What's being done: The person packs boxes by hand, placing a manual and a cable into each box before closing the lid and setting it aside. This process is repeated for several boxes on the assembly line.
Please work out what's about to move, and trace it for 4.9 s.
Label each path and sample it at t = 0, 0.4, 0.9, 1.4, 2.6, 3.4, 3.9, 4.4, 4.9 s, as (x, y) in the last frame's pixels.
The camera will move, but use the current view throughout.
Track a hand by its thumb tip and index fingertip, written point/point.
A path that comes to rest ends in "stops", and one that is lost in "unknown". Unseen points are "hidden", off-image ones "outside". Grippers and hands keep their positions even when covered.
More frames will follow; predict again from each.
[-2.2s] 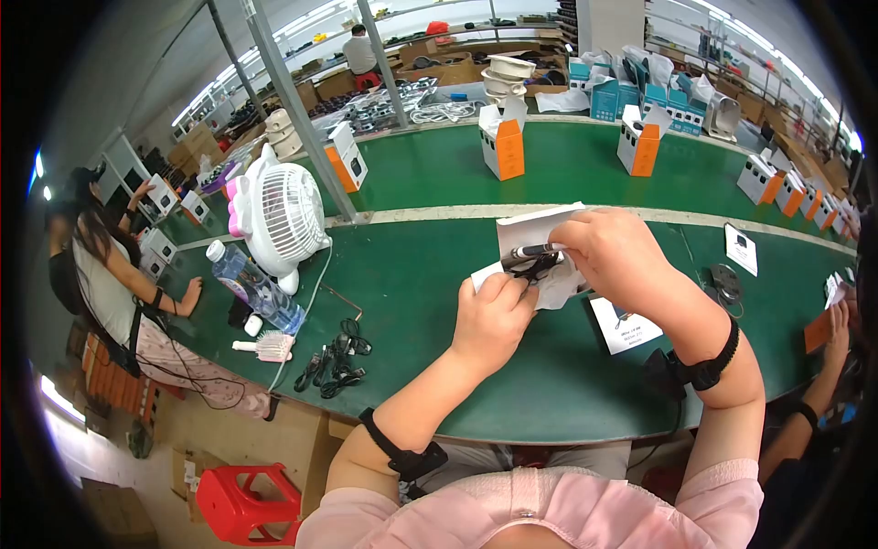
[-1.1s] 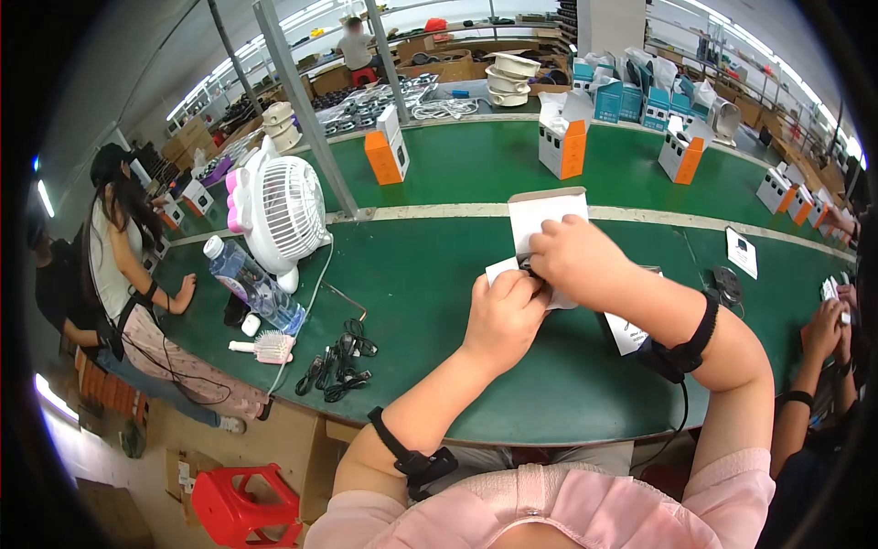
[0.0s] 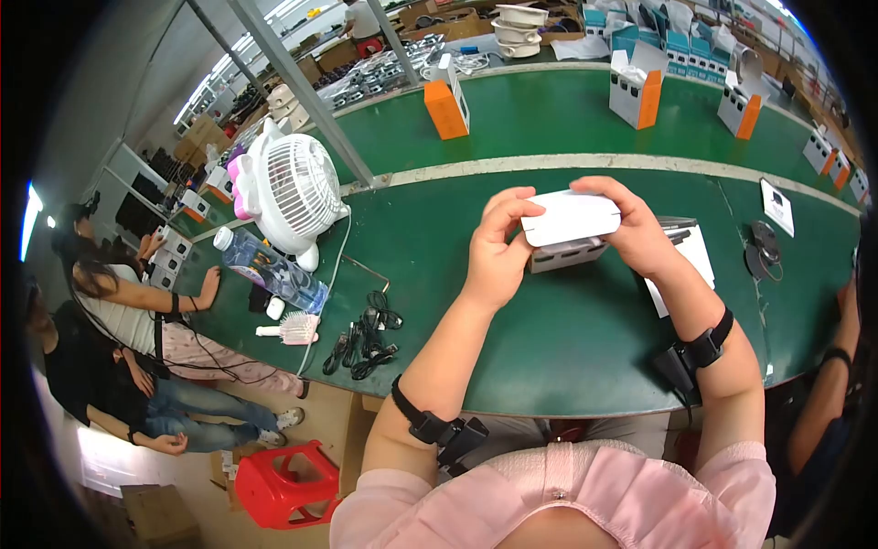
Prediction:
white and orange product box: (568, 231) (567, 227) (559, 231) (566, 163) (800, 135) stops
white and orange product box: (446, 104) (446, 104) (446, 104) (446, 104) (574, 173) (577, 212) (577, 212) (577, 212) (585, 205)
white paper manual: (682, 269) (682, 269) (682, 269) (682, 269) (682, 269) (666, 264) (622, 294) (617, 291) (676, 251)
left hand: (531, 230)/(540, 210) (532, 225)/(538, 199) (552, 240)/(545, 216) (543, 235)/(523, 200) (545, 238)/(545, 212) (598, 310)/(602, 248) (574, 268)/(594, 275) (575, 263)/(574, 270) (613, 243)/(583, 185)
right hand: (588, 231)/(574, 185) (583, 216)/(568, 191) (584, 247)/(562, 216) (592, 173)/(583, 136) (631, 180)/(618, 167) (697, 281)/(672, 269) (646, 308)/(604, 282) (644, 330)/(623, 258) (689, 270)/(684, 248)

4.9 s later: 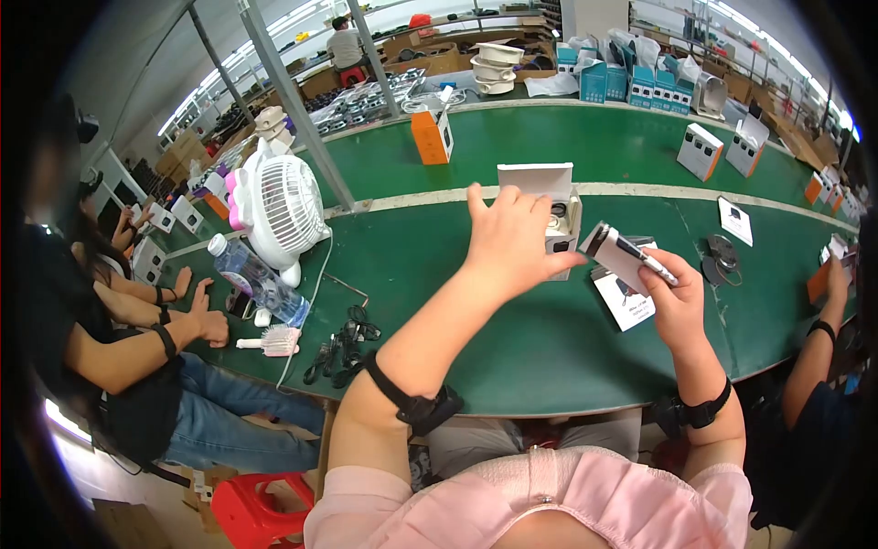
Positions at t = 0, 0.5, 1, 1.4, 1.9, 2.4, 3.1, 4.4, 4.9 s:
white and orange product box: (546, 222) (541, 227) (544, 236) (545, 236) (548, 236) (548, 235) (542, 230) (532, 229) (503, 217)
white paper manual: (627, 257) (623, 220) (527, 212) (524, 212) (520, 209) hidden hidden hidden hidden
left hand: (571, 253)/(544, 205) (534, 263)/(529, 220) (537, 269)/(535, 227) (538, 268)/(538, 225) (535, 269)/(537, 226) (535, 268)/(533, 228) (499, 214)/(486, 204) (524, 250)/(531, 237) (515, 235)/(500, 204)
right hand: (640, 272)/(634, 253) (637, 231)/(628, 210) (561, 218)/(557, 212) (554, 212)/(548, 203) (531, 206)/(527, 200) (530, 218)/(526, 218) (596, 212)/(593, 189) (567, 260)/(537, 219) (557, 236)/(534, 190)

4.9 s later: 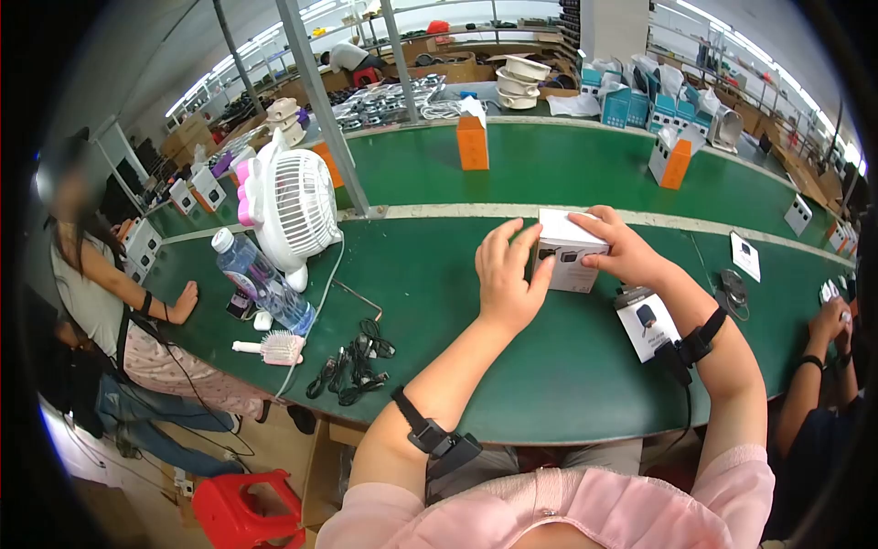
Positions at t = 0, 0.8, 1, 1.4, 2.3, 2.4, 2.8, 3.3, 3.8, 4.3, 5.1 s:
white and orange product box: (569, 250) (568, 147) (760, 175) stops
white and orange product box: (472, 140) (472, 140) (472, 140) (517, 126) (578, 247) (580, 248) (575, 249) (567, 243) (567, 243) (565, 264) (565, 254)
white paper manual: (648, 325) (648, 325) (648, 325) (648, 325) (647, 325) (647, 323) (644, 336) (626, 261) (589, 294) (622, 231) (562, 217)
left hand: (549, 261)/(538, 227) (545, 271)/(545, 246) (538, 271)/(538, 247) (536, 269)/(534, 245) (573, 289)/(580, 255) (575, 289)/(584, 259) (576, 296)/(589, 278) (558, 259)/(590, 264) (574, 278)/(572, 254) (557, 284)/(547, 238) (556, 288)/(552, 253)
right hand: (587, 264)/(569, 216) (599, 170)/(598, 142) (548, 146)/(531, 120) (553, 130)/(553, 128) (634, 365)/(653, 304) (631, 364)/(652, 313) (650, 363)/(648, 340) (667, 254)/(651, 242) (604, 310)/(598, 281) (635, 246)/(637, 243) (600, 221)/(584, 216)

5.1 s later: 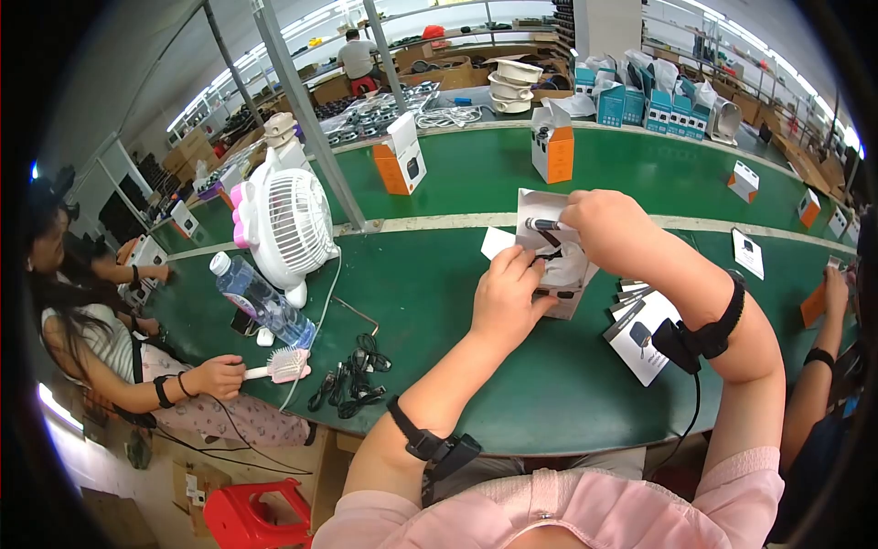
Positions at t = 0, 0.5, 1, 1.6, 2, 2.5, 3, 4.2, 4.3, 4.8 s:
white paper manual: (551, 228) (533, 246) (531, 240) (523, 248) (524, 234) hidden hidden hidden hidden hidden
left hand: (548, 300)/(541, 266) (548, 305)/(542, 271) (547, 302)/(543, 268) (546, 304)/(541, 272) (547, 305)/(542, 274) (549, 302)/(544, 269) (502, 250)/(510, 238) (441, 298)/(432, 267) (571, 436)/(576, 433) (560, 309)/(551, 274)
right hand: (589, 230)/(573, 226) (581, 246)/(563, 243) (557, 239)/(550, 234) (544, 248)/(540, 237) (548, 227)/(544, 223) (553, 267)/(533, 247) (585, 244)/(588, 205) (676, 348)/(683, 276) (648, 509)/(637, 472) (738, 420)/(747, 361)

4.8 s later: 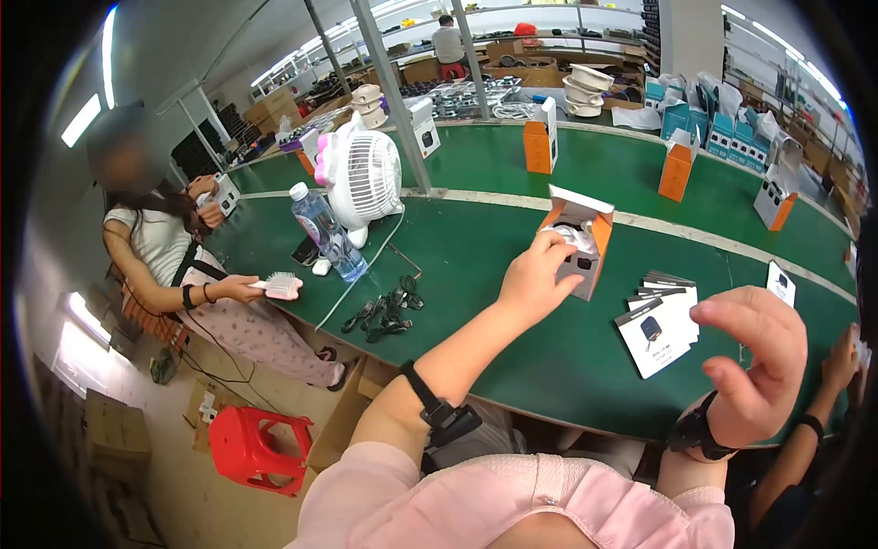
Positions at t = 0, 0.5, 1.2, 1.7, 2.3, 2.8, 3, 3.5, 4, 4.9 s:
white and orange product box: (576, 248) (576, 245) (332, 294) (311, 312) (268, 240) stops
white and orange product box: (540, 141) (540, 141) (540, 141) (540, 141) (639, 150) (657, 166) (641, 187) (591, 286) stops
white paper manual: (654, 335) (654, 335) (654, 335) (654, 335) (654, 335) (654, 335) (654, 335) (654, 335) (653, 347) (564, 360)
left hand: (574, 278)/(570, 245) (576, 270)/(562, 262) (331, 316)/(315, 311) (300, 313)/(288, 311) (516, 281)/(514, 279) (519, 280)/(516, 282) (518, 281)/(517, 281) (558, 330)/(562, 288) (555, 315)/(558, 299) (563, 367)/(576, 332)
right hand: (697, 381)/(704, 312) (727, 294)/(720, 258) (631, 248)/(631, 234) (617, 256)/(615, 243) (645, 161)/(641, 132) (668, 154)/(668, 155) (660, 167)/(662, 164) (653, 303)/(658, 257) (665, 373)/(664, 353) (590, 389)/(590, 334)

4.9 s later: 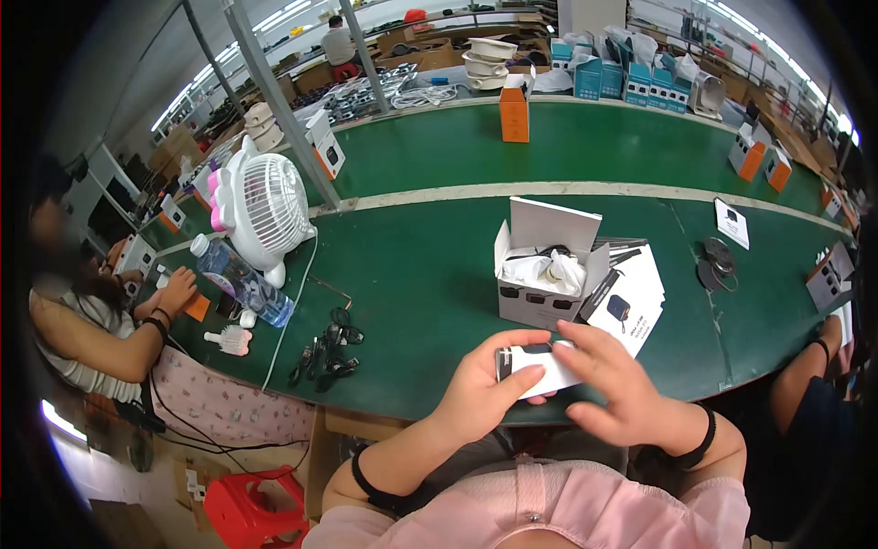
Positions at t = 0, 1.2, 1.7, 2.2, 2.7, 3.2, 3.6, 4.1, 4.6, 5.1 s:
white and orange product box: (546, 277) (549, 283) (541, 270) (546, 265) (547, 265) (544, 278) (521, 282) (514, 286) (523, 282) (483, 170)
white paper manual: (538, 368) (580, 249) (526, 260) (513, 271) (519, 266) hidden hidden hidden hidden hidden
left hand: (540, 379)/(542, 334) (538, 324)/(539, 278) (539, 320)/(538, 287) (540, 319)/(538, 284) (540, 318)/(541, 270) (479, 251)/(482, 229) (485, 276)/(491, 246) (497, 284)/(498, 271) (518, 312)/(519, 293) (479, 260)/(462, 246)
right hand: (577, 395)/(564, 340) (609, 251)/(603, 229) (558, 269)/(551, 253) (532, 269)/(520, 252) (540, 261)/(536, 259) (604, 269)/(598, 225) (546, 271)/(524, 253) (547, 278)/(531, 255) (554, 308)/(524, 274) (494, 174)/(495, 148)

